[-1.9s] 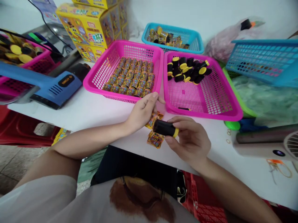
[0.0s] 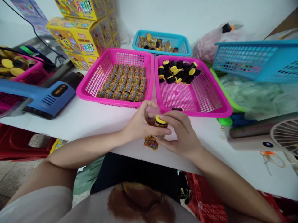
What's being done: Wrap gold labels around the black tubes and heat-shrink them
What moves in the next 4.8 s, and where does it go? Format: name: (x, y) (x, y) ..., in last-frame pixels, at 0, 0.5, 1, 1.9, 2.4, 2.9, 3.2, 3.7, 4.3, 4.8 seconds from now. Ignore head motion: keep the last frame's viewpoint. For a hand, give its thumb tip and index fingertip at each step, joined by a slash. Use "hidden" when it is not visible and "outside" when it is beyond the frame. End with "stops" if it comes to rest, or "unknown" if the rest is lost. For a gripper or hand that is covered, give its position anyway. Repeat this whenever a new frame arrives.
black tube with yellow cap: (161, 124) (155, 127) (153, 135) hidden hidden hidden hidden hidden hidden hidden
gold printed label sleeve: (159, 130) (152, 130) (149, 136) hidden hidden hidden hidden hidden hidden hidden
black tube with yellow cap: hidden hidden hidden (185, 91) (196, 102) (193, 106) (192, 110) (186, 115) (166, 122) (161, 116)
gold printed label sleeve: hidden hidden hidden (152, 138) (150, 139) (167, 119) (167, 118) (166, 120) (161, 123) (158, 117)
left hand: (172, 133)/(156, 110) (167, 141)/(161, 120) (168, 152)/(164, 125) unknown
right hand: (155, 135)/(159, 116) (152, 142)/(152, 131) (158, 147)/(150, 148) (176, 97)/(179, 93) (186, 107)/(193, 95) (186, 111)/(193, 100) (196, 114)/(198, 100) (190, 116)/(185, 108) (166, 131)/(171, 122) (163, 133)/(172, 115)

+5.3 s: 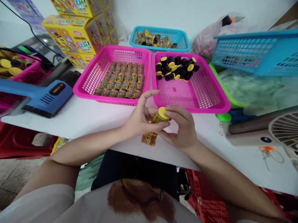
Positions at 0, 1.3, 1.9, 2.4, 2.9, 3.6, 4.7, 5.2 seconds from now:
black tube with yellow cap: (161, 116) (154, 131) (140, 89) (111, 69) hidden hidden hidden hidden
gold printed label sleeve: (158, 118) (154, 138) (140, 94) (113, 70) hidden hidden hidden hidden
black tube with yellow cap: hidden hidden hidden hidden (181, 83) (193, 96) (181, 107) (181, 111)
gold printed label sleeve: hidden hidden hidden hidden (150, 136) (143, 152) hidden (157, 119)
left hand: (172, 126)/(161, 91) (154, 143)/(170, 107) (142, 93)/(139, 87) (113, 66)/(113, 67) unknown
right hand: (158, 125)/(164, 111) (156, 142)/(156, 134) (145, 98)/(143, 71) (159, 82)/(156, 74) (174, 89)/(176, 87) (190, 100)/(194, 88) (180, 114)/(186, 101) (181, 119)/(186, 105)

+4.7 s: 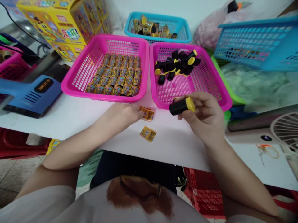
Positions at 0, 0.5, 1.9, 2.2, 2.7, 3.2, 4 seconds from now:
black tube with yellow cap: (182, 106) (182, 111) (160, 118) (159, 112) (156, 123) (152, 124) (139, 59)
gold printed label sleeve: hidden (155, 118) (153, 117) (152, 112) (154, 126) (151, 125) hidden
left hand: (133, 112)/(138, 117) (159, 120)/(154, 119) (161, 127)/(165, 106) (165, 124)/(153, 82) (167, 136)/(166, 101) (163, 139)/(164, 105) (142, 56)/(140, 56)
right hand: (181, 114)/(187, 99) (181, 119)/(187, 105) (160, 126)/(164, 115) (170, 120)/(171, 111) (149, 135)/(154, 123) (151, 136)/(146, 133) (169, 103)/(170, 101)

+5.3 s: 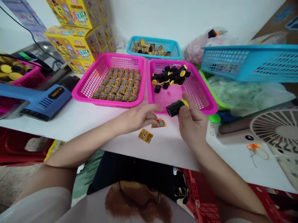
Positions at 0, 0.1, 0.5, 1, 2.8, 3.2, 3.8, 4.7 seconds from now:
black tube with yellow cap: (172, 110) (173, 111) (168, 114) (162, 118) (149, 128) (150, 130) (150, 120) (135, 69)
gold printed label sleeve: (159, 123) (157, 123) (153, 117) (148, 117) (145, 129) (146, 132) (146, 121) (135, 70)
left hand: (158, 122)/(161, 111) (157, 121)/(159, 114) (150, 119)/(151, 97) (157, 130)/(146, 97) (160, 143)/(156, 120) (163, 146)/(158, 119) (158, 129)/(154, 113) (139, 66)/(134, 66)

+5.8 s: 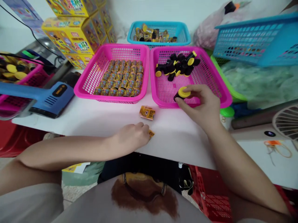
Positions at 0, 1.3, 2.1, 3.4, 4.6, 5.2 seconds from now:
black tube with yellow cap: (183, 94) (162, 113) (152, 121) (133, 58) hidden hidden
gold printed label sleeve: (151, 134) (156, 117) (152, 124) (134, 61) hidden hidden
black tube with yellow cap: hidden hidden hidden (166, 87) (188, 103) (175, 113)
gold printed label sleeve: hidden (145, 135) (145, 135) (145, 135) (161, 113) (159, 114)
bunch of black tubes with yellow caps: hidden hidden (168, 67) (173, 91) (170, 93) (170, 93)
left hand: (138, 130)/(138, 138) (163, 123)/(164, 87) (167, 135)/(170, 97) (136, 59)/(132, 54) (168, 122)/(166, 116) (160, 122)/(160, 92)
right hand: (176, 100)/(182, 92) (162, 120)/(165, 108) (151, 132)/(152, 119) (163, 94)/(160, 86) (181, 108)/(185, 97) (177, 116)/(175, 106)

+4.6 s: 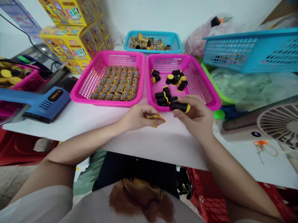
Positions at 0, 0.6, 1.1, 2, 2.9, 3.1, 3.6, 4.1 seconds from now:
black tube with yellow cap: (180, 107) (168, 116) (166, 120) (158, 120) (150, 133) (151, 129) (150, 135) (153, 128)
gold printed label sleeve: (156, 117) (152, 118) (150, 119) (151, 120) (142, 133) (144, 130) (141, 135) (145, 131)
left hand: (163, 126)/(161, 120) (155, 125)/(154, 97) (159, 130)/(153, 96) (159, 132)/(155, 97) (163, 149)/(162, 121) (164, 145)/(159, 117) (162, 150)/(160, 122) (160, 144)/(155, 114)
right hand: (174, 112)/(177, 102) (170, 120)/(169, 110) (166, 126)/(166, 113) (163, 133)/(157, 116) (152, 148)/(148, 135) (154, 138)/(147, 135) (158, 141)/(149, 140) (154, 135)/(152, 135)

